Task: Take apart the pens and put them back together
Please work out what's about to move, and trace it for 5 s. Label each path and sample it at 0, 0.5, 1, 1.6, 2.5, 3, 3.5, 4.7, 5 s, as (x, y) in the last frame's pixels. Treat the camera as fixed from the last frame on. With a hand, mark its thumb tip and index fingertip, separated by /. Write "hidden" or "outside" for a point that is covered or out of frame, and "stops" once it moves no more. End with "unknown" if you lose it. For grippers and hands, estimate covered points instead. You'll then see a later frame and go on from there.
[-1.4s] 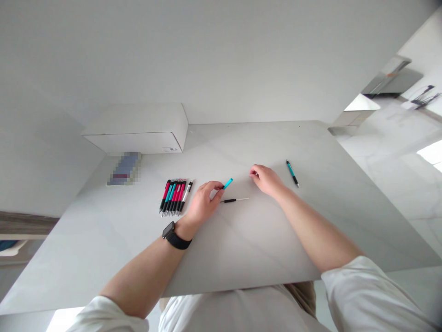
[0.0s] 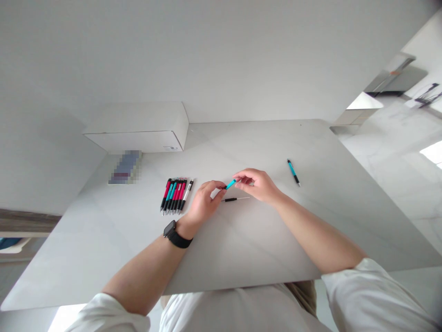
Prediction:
teal pen barrel: (230, 185) (239, 175) (248, 168) (246, 174) (248, 179) (239, 185) stops
black pen grip with ink refill: (233, 199) (233, 199) (232, 193) (224, 184) stops
left hand: (225, 191)/(226, 188) (230, 199)/(230, 187) (227, 196)/(229, 194) (220, 187)/(222, 184) (222, 189)/(223, 186) (224, 190)/(226, 188) (224, 190)/(226, 188) (221, 187)/(222, 190) (219, 184)/(220, 194)
right hand: (237, 185)/(233, 179) (241, 177)/(240, 175) (249, 168)/(249, 167) (247, 177)/(246, 174) (251, 181)/(246, 181) (243, 186)/(238, 186) stops

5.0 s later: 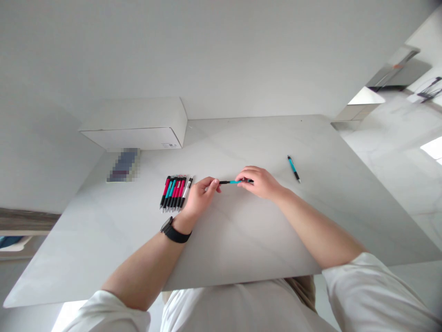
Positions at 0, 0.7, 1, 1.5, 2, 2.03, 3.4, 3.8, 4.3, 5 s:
teal pen barrel: (239, 182) (238, 182) (240, 180) (239, 180) (238, 181) (238, 181) (238, 181) (238, 181) (238, 180) (252, 165)
black pen grip with ink refill: (224, 183) (224, 183) (225, 181) (225, 181) (224, 181) (224, 181) (226, 183) (225, 183) (224, 182) (248, 181)
left hand: (218, 181)/(220, 191) (222, 185)/(222, 183) (217, 181)/(221, 184) (219, 183)/(221, 189) (220, 184)/(221, 185) (220, 184)/(221, 184) (222, 186)/(223, 190) (222, 186)/(223, 186) (221, 186)/(221, 184) (224, 187)/(226, 184)
right hand: (240, 184)/(237, 184) (238, 184)/(235, 184) (240, 181)/(237, 180) (239, 181)/(236, 181) (239, 182)/(236, 182) (239, 182)/(236, 182) (239, 181)/(236, 182) (240, 182)/(237, 182) (241, 180)/(237, 174) (255, 160)/(256, 153)

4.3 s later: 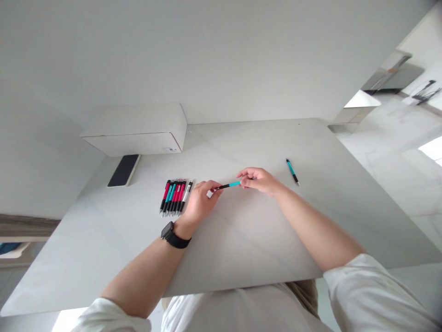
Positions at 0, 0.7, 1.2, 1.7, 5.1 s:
teal pen barrel: (238, 184) (251, 169) (252, 168) (253, 167) (293, 167)
black pen grip with ink refill: (224, 186) (247, 184) (249, 184) (250, 183) (299, 179)
right hand: (241, 183)/(237, 178) (254, 164)/(254, 157) (254, 164)/(255, 157) (255, 163)/(255, 157) (296, 163)/(294, 159)

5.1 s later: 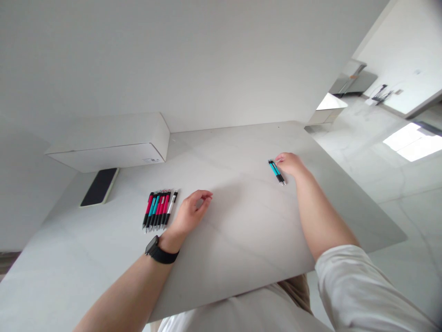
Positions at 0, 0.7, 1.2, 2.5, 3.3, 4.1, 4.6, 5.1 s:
white pen barrel: (172, 202) (174, 200) (175, 199) (222, 192) stops
black pen grip with ink refill: (166, 219) hidden hidden (206, 199) stops
left hand: (209, 199)/(211, 196) (189, 196)/(187, 192) (177, 202)/(172, 203) (206, 201)/(207, 198) (205, 200)/(206, 202) (206, 201)/(208, 201) (208, 202)/(208, 197) (208, 203)/(207, 194)
right hand: (278, 164)/(275, 161) (238, 204)/(235, 199) (235, 204)/(234, 199) (233, 186)/(232, 186) (233, 190)/(228, 189) stops

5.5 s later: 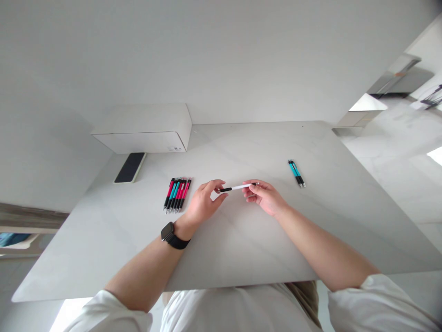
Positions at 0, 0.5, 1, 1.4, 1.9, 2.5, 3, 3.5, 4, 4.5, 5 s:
white pen barrel: (242, 186) (242, 186) (242, 186) (242, 186) (242, 186) (242, 187) (242, 188) (246, 184) (255, 177) (259, 173) (262, 181)
black pen grip with ink refill: (226, 190) (225, 189) (226, 189) (226, 190) (225, 190) (226, 191) (225, 195) (221, 195) stops
left hand: (226, 194)/(225, 185) (225, 194)/(226, 190) (225, 194)/(227, 191) (224, 193)/(226, 191) (227, 195)/(228, 187) (226, 194)/(228, 192) (230, 199)/(231, 195) (225, 195)/(228, 194) (222, 198)/(224, 198) stops
right hand: (251, 187)/(245, 184) (251, 187)/(245, 184) (251, 187)/(245, 184) (251, 187)/(245, 184) (250, 187)/(245, 184) (251, 187)/(245, 184) (250, 187)/(244, 185) (257, 180)/(249, 182) (264, 173)/(258, 175) (268, 171)/(265, 169) (264, 175)/(264, 176)

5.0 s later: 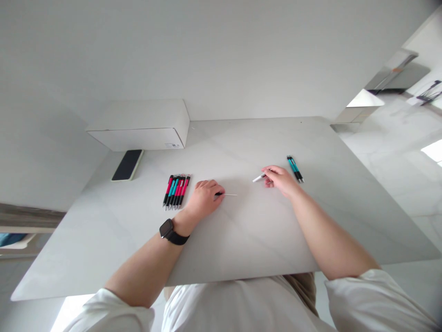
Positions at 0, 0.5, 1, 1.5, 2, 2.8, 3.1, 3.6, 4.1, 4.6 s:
white pen barrel: (260, 177) (260, 177) (263, 168) (266, 171) (260, 174) (260, 174) (260, 174) (260, 178) (260, 178) (258, 173)
right hand: (263, 171)/(263, 172) (262, 173)/(260, 171) (270, 164)/(271, 163) (270, 162)/(271, 163) (256, 166)/(258, 166) (261, 172)/(260, 170) (261, 171)/(260, 170) (255, 180)/(253, 181) (255, 173)/(253, 174) (255, 178)/(252, 177)

